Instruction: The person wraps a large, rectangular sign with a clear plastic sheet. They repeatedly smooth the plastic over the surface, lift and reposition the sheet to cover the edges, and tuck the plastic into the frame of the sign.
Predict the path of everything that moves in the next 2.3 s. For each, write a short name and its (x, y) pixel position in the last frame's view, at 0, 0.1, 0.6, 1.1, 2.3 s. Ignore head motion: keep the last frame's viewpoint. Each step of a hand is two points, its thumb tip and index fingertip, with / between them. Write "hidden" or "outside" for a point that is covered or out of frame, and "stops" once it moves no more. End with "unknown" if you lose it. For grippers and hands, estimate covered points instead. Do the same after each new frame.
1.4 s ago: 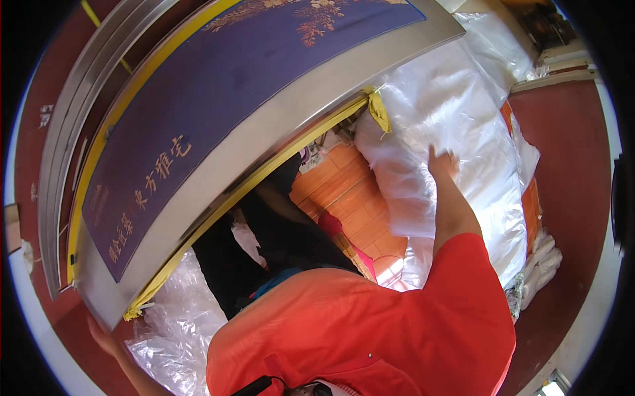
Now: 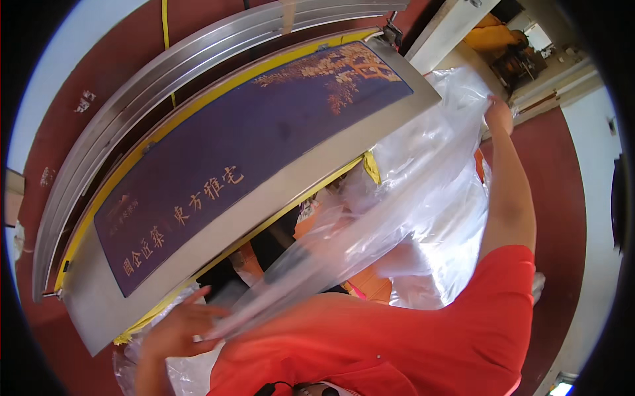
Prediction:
clear plastic sheet: (372, 223) (326, 218) (269, 213) (182, 259) (270, 203)
left hand: (217, 341)/(216, 333) (144, 317)/(139, 303) (84, 313)/(84, 295) (93, 300)/(79, 292) (71, 244)/(61, 229)
right hand: (492, 104)/(487, 100) (449, 84)/(443, 74) (370, 86)/(383, 68) (335, 101)/(333, 75) (365, 85)/(370, 66)

